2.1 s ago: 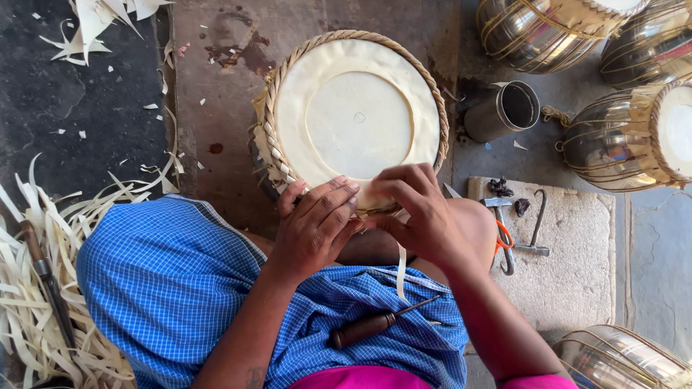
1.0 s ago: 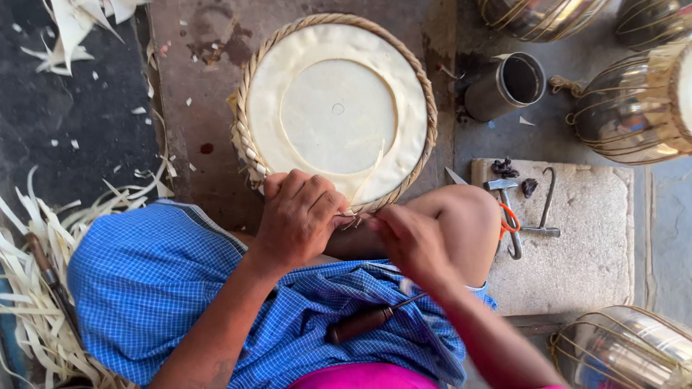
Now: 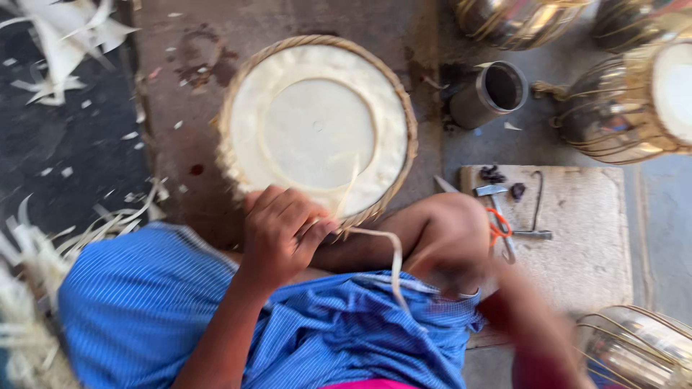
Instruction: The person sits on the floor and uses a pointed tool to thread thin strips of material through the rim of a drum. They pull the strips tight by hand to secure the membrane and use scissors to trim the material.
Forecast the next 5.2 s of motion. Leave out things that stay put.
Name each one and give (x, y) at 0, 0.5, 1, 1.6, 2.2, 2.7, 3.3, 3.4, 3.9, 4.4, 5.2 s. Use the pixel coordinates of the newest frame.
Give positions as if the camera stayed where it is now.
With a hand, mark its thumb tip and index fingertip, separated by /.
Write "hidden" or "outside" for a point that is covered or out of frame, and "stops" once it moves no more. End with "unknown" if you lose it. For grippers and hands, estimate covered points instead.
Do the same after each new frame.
wooden-handled awl: (449, 188) (515, 82) (495, 134) (352, 144) (306, 169) (311, 174) (311, 174) (311, 174) (311, 174) (294, 157) (293, 155)
long rawhide strip: (396, 257) (396, 257) (396, 257) (396, 257) (396, 257) (344, 241) (340, 276) (331, 310) (319, 299) stops
left hand: (335, 221)/(320, 221) (331, 221)/(321, 223) (334, 217)/(323, 214) (325, 202)/(320, 181) (314, 200)/(309, 201) (339, 253)/(332, 253) (301, 246)/(316, 239) (317, 252)/(328, 239) (320, 255)/(325, 245) (313, 242)/(313, 237) (309, 244)/(312, 239)
right hand: (470, 253)/(438, 253) (508, 75)/(517, 61) (476, 112)/(495, 93) (376, 109)/(372, 95) (310, 169)/(336, 196) (362, 273)/(363, 267) (414, 255)/(408, 249) (391, 272)/(378, 266) (360, 232)/(361, 225) (262, 118)/(266, 108) (262, 128)/(264, 119)

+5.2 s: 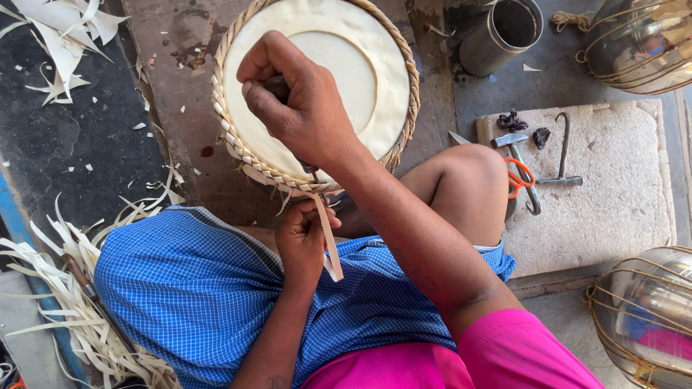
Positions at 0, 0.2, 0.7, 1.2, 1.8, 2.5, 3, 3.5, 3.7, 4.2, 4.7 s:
wooden-handled awl: (290, 117) (296, 127) (314, 136) outside (380, 281) (380, 281) (380, 281) (380, 281) (380, 281) (423, 233) (472, 116)
long rawhide strip: (334, 261) (331, 265) (335, 251) (340, 222) (316, 208) (396, 146) (379, 223) (412, 44) (345, 51) stops
left hand: (322, 211)/(324, 206) (324, 213)/(325, 207) (324, 203)/(295, 185) (331, 190)/(329, 188) (329, 183)/(326, 166) (343, 191)/(332, 175) (344, 191)/(331, 176) (356, 184)/(346, 179) (356, 189)/(347, 174) (354, 185)/(342, 161) (355, 192)/(350, 170)
right hand: (253, 91)/(254, 81) (253, 86)/(255, 80) (278, 97)/(271, 78) outside/(394, 14) (340, 167)/(339, 140) (392, 145)/(379, 117) (346, 168)/(350, 163) (437, 53)/(422, 58) (437, 160)/(434, 146) (416, 265)/(383, 235) (529, 109)/(527, 71)

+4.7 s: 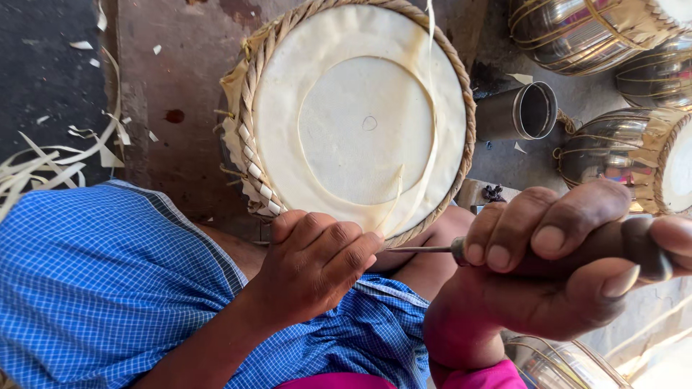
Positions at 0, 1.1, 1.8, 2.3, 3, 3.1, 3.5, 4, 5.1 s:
wooden-handled awl: (541, 251) (480, 328) (469, 329) (458, 314) (421, 308) (411, 305) (398, 300) (419, 307) (402, 298)
left hand: (370, 257)/(378, 237) (375, 259)/(366, 243) (377, 250)/(364, 233) (380, 244)/(365, 234) (378, 231)/(369, 223) (377, 227)/(368, 221) (375, 227)/(367, 221) (379, 225)/(368, 223) (376, 231)/(373, 227)
right hand: (622, 293)/(624, 246) (485, 364)/(459, 306) (461, 347)/(443, 290) (448, 326)/(439, 278) (401, 308)/(415, 270) (398, 306)/(412, 264) (387, 312)/(393, 267) (401, 310)/(413, 274) (390, 305)/(400, 264)

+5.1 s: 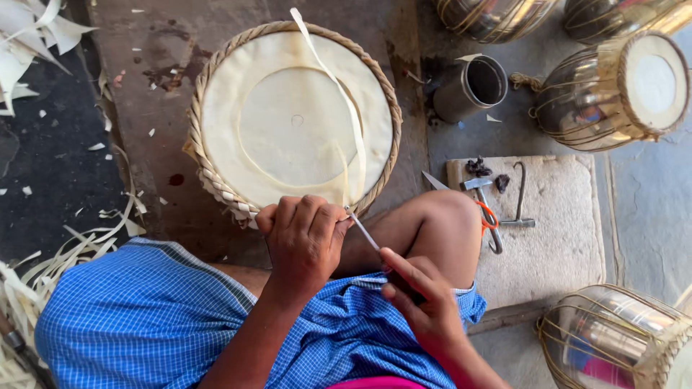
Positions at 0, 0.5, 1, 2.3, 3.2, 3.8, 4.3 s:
wooden-handled awl: (396, 276) (385, 268) (387, 280) (374, 254) (396, 285) stops
long rawhide strip: (350, 105) (350, 105) (350, 105) (350, 105) (350, 105) (316, 121) (298, 144)
short pointed rawhide strip: (343, 171) (343, 171) hidden (348, 197) hidden hidden hidden
left hand: (350, 221)/(342, 217) (355, 213)/(346, 211) (354, 184)/(350, 180) (337, 191)/(328, 195) (347, 195)/(341, 195) (349, 209)/(334, 192) (358, 209)/(351, 199)
right hand: (391, 287)/(391, 248) (377, 271)/(378, 233) (386, 256)/(369, 230) (357, 259)/(355, 226) (368, 226)/(373, 198) (365, 200)/(370, 191) (366, 215)/(380, 198)

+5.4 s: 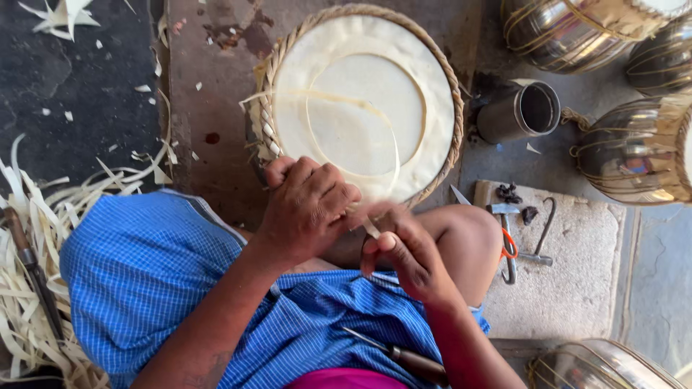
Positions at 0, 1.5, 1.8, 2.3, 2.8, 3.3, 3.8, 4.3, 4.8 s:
wooden-handled awl: (411, 360) (526, 214) (516, 240) (474, 305) (439, 313) (427, 306) (387, 291) (398, 300) (413, 310)
long rawhide strip: (357, 104) (357, 104) (357, 104) (357, 104) (357, 104) (357, 104) (357, 104) (357, 104) (437, 262)
short pointed rawhide strip: (371, 227) (391, 251) stops
left hand: (362, 220)/(354, 196) (382, 248)/(362, 245) (377, 253)/(364, 247) (379, 248)/(367, 236) (370, 241)/(367, 231) (377, 236)/(366, 229) (363, 230)/(379, 228) (365, 203)/(373, 192) (388, 201)/(398, 194)
right hand: (395, 247)/(378, 253) (619, 242)/(596, 180) (519, 294)/(553, 253) (478, 337)/(488, 308) (436, 326)/(442, 284) (433, 316)/(435, 271) (397, 294)/(382, 258) (401, 286)/(379, 250) (429, 263)/(408, 247)

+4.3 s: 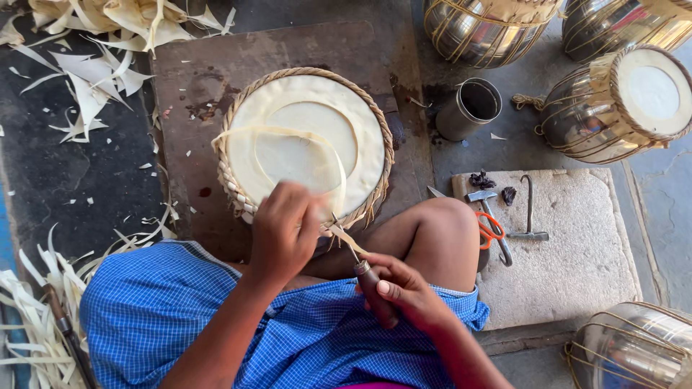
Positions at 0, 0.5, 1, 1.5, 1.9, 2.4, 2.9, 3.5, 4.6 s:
tabla drum with braided rim and ringed skin: (305, 153) (305, 153) (305, 153) (305, 153) (305, 153) (305, 153) (305, 153) (305, 153) (319, 162)
wooden-handled awl: (373, 290) (382, 292) (382, 292) (382, 292) (374, 278) (375, 281) (413, 359) stops
long rawhide strip: (306, 135) (394, 244) (380, 206) (389, 192) (351, 175) (391, 165) (389, 225) (430, 267) (405, 286)
left hand: (325, 210)/(329, 199) (345, 205)/(351, 196) (380, 228)/(381, 225) (385, 244)/(378, 237) (330, 212)/(319, 217) (346, 220)/(338, 220) (340, 231)/(328, 230) (335, 229)/(327, 223) (330, 249)/(338, 241)
right hand: (384, 283)/(360, 256) (401, 254)/(383, 245) (397, 248)/(394, 236) (391, 247)/(394, 246) (363, 287)/(369, 253) (360, 288)/(362, 259) (422, 374)/(415, 359) (437, 267)/(421, 286) (426, 307)/(420, 311)

